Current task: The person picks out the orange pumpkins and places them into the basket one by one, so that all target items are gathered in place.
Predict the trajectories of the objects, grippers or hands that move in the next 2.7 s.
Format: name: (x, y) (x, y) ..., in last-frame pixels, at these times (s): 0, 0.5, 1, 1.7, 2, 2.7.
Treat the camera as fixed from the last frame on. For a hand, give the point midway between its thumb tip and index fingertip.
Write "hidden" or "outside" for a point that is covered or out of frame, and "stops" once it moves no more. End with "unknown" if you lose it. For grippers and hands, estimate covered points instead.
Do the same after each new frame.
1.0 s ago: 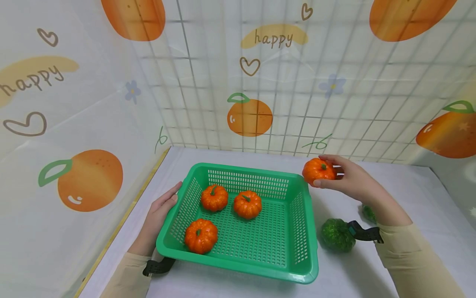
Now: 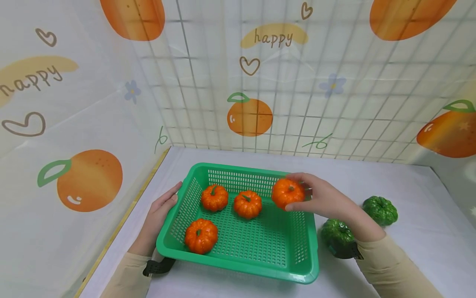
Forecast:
small orange pumpkin: (288, 194) (275, 206) (265, 215) (257, 228) (256, 233) (256, 238)
right hand: (283, 192) (270, 204) (261, 215) (253, 228) (253, 232) (253, 239)

